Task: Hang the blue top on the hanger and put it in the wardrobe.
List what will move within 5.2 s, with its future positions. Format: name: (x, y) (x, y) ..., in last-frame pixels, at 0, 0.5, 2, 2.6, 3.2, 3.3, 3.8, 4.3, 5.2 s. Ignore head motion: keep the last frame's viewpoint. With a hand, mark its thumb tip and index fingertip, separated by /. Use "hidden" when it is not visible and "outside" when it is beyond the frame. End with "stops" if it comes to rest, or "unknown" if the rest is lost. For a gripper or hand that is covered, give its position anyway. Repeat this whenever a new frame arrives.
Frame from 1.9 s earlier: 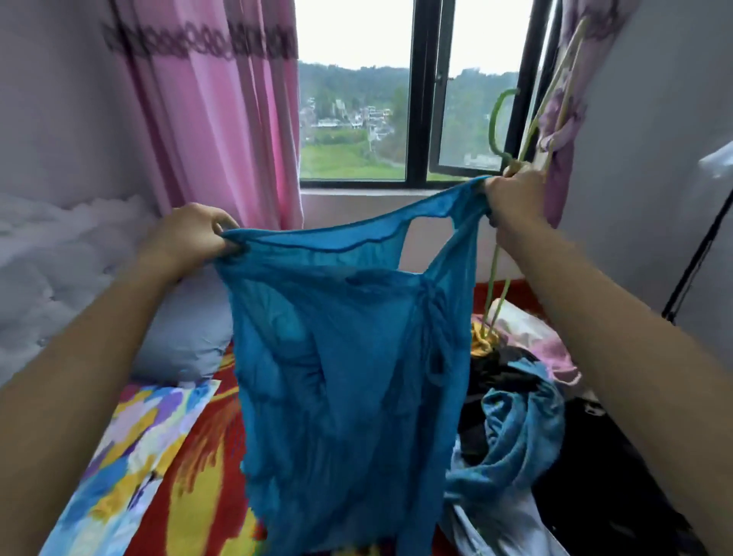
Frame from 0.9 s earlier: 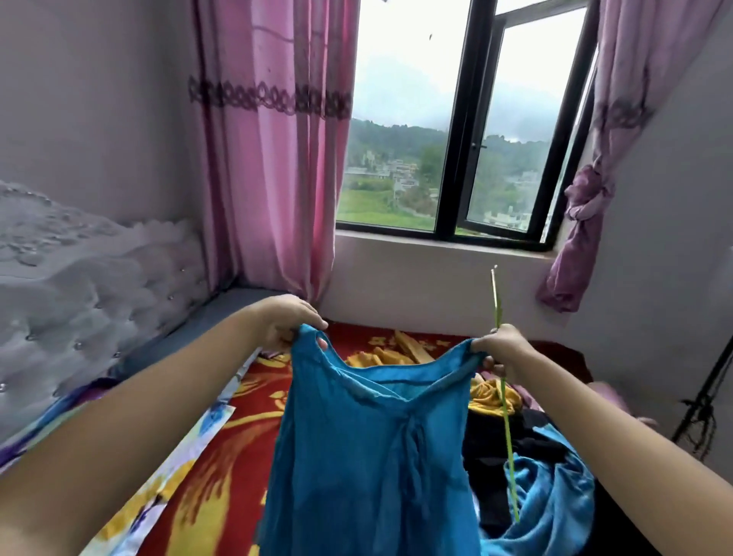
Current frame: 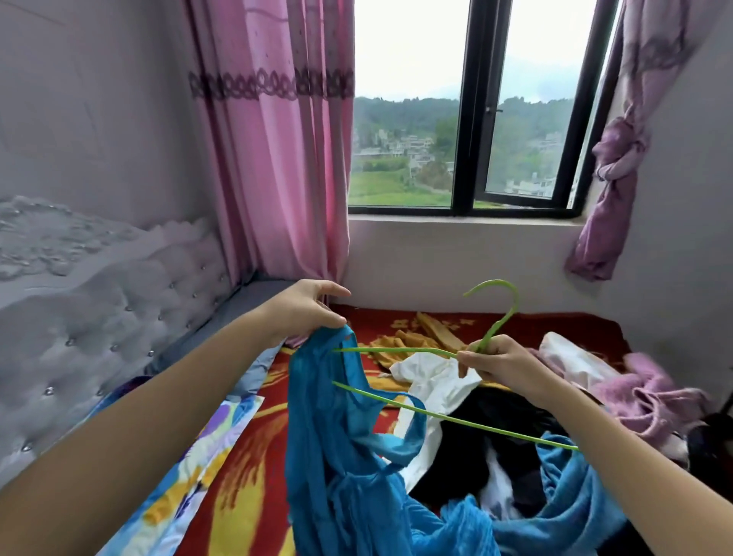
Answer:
blue sleeveless top: (349, 476) (352, 474) (318, 476) (362, 455) (361, 466) (357, 468) (378, 466) (372, 437) (236, 438)
green hanger: (458, 387) (438, 383) (351, 296) (308, 334) (334, 352) (331, 351) (340, 340) (355, 308) (188, 271)
left hand: (342, 323)/(353, 297) (358, 317)/(356, 299) (251, 287)/(257, 281) (219, 331)/(223, 322) (253, 332)/(255, 326) (254, 323)/(250, 323) (247, 327)/(250, 317) (270, 310)/(272, 294) outside
right hand: (454, 354)/(463, 376) (435, 343)/(442, 367) (419, 375)/(399, 365) (477, 319)/(474, 313) (497, 377)/(477, 372) (498, 381)/(474, 384) (505, 360)/(493, 351) (429, 327)/(438, 321) (315, 245)/(313, 245)

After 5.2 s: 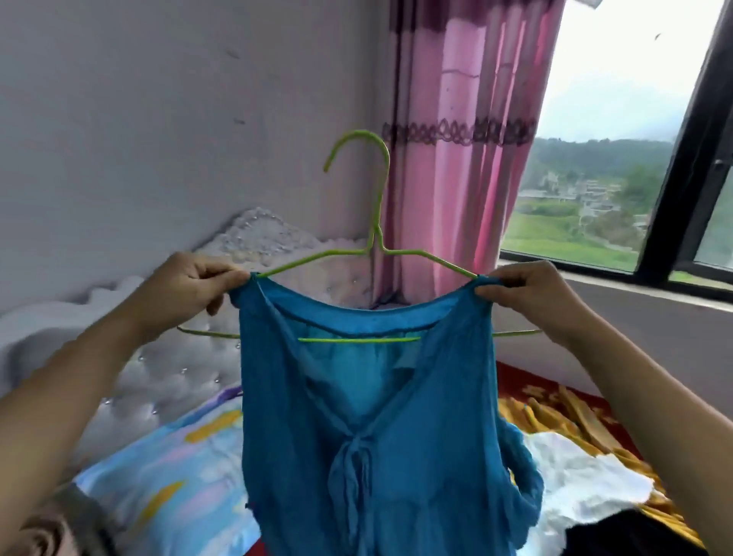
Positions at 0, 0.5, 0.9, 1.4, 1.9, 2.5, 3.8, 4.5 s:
blue sleeveless top: (372, 441) outside hidden hidden hidden hidden hidden hidden
green hanger: (369, 292) (119, 473) hidden hidden hidden hidden hidden hidden
left hand: (245, 271)/(248, 294) outside unknown
right hand: (474, 293)/(472, 292) (301, 382)/(300, 383) outside unknown

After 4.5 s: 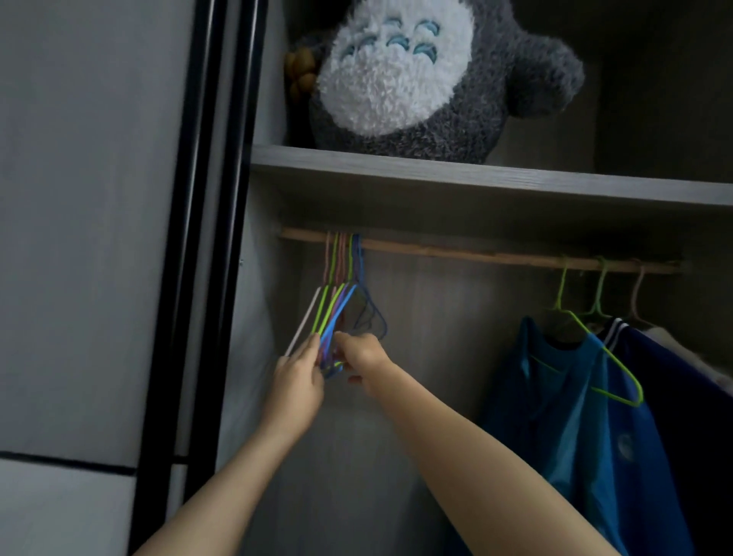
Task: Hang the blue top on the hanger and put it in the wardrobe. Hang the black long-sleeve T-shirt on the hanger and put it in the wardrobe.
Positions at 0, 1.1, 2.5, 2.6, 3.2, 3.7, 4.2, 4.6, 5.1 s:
blue hanger: (355, 315) (412, 320) hidden hidden hidden hidden hidden hidden hidden
left hand: (309, 367)/(312, 333) (331, 400)/(335, 404) unknown
right hand: (334, 336)/(334, 350) (443, 333)/(443, 345) unknown

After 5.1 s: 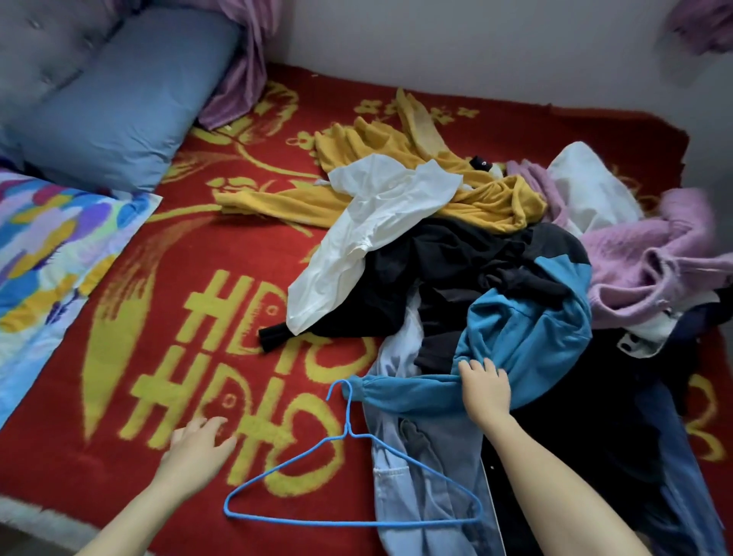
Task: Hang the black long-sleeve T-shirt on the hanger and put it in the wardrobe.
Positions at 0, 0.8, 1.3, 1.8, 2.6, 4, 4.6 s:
blue hanger: (349, 479) (349, 479) (349, 479) (349, 479) (349, 479) (348, 515) (373, 483)
black and teal long-sleeve T-shirt: (504, 315) (433, 354) (209, 409) (162, 396) (239, 385) (304, 378) (276, 369)
left hand: (233, 433)/(225, 413) (316, 513)/(271, 346) outside outside (92, 451)/(95, 413) (222, 398)/(207, 379) (197, 386)/(198, 372)
right hand: (471, 376)/(464, 366) (353, 428)/(356, 430) (46, 472)/(46, 446) (158, 439)/(145, 371) (236, 520)/(259, 503) (358, 465)/(361, 468) (363, 454)/(370, 488)

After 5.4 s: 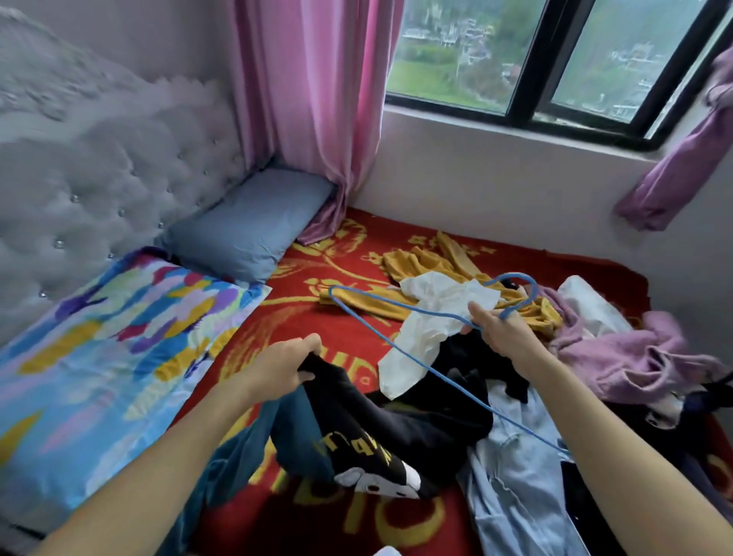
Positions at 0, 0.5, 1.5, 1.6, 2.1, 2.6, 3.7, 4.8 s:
blue hanger: (458, 350) (472, 351) (410, 368) (429, 348) (519, 87) (685, 129) (473, 403) (497, 411)
black and teal long-sleeve T-shirt: (355, 436) (330, 446) (354, 467) (357, 453) (466, 345) (480, 343) (333, 463) (339, 463)
left hand: (312, 372)/(313, 355) (274, 368)/(277, 353) (376, 416)/(368, 389) (346, 378)/(341, 370) (470, 304)/(455, 237) (404, 231)/(409, 225) (314, 367)/(306, 388) (334, 357)/(336, 374)
right hand: (465, 304)/(461, 333) (486, 312)/(490, 330) (384, 344)/(389, 325) (415, 318)/(414, 301) (556, 118)/(579, 74) (704, 159)/(732, 128) (472, 373)/(472, 385) (514, 385)/(510, 398)

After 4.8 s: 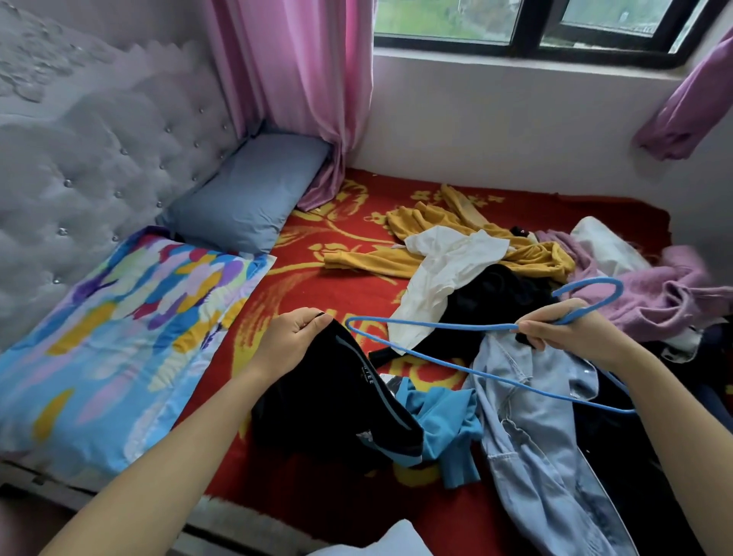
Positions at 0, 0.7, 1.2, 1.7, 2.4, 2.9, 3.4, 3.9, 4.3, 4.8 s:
blue hanger: (498, 353) (488, 363) (439, 371) (462, 368) (461, 362) (420, 365) (357, 288) (352, 248) (318, 249) (261, 262)
black and teal long-sleeve T-shirt: (344, 413) (341, 413) (352, 427) (351, 378) (339, 387) (337, 415) (315, 391) (315, 365) (305, 358) (307, 357)
left hand: (330, 313)/(334, 330) (327, 303)/(323, 327) (412, 336)/(413, 338) (307, 341)/(309, 333) (272, 229)/(270, 234) (396, 311)/(385, 299) (328, 251)/(316, 277) (317, 192)/(321, 218) (280, 178)/(284, 207) (219, 209)/(239, 227)
right hand: (515, 326)/(511, 340) (501, 338)/(503, 354) (423, 339)/(440, 355) (481, 320)/(469, 333) (459, 319)/(464, 349) (397, 281)/(402, 290) (525, 259)/(533, 252) (423, 312)/(415, 286) (381, 334)/(359, 316) (517, 302)/(533, 311)

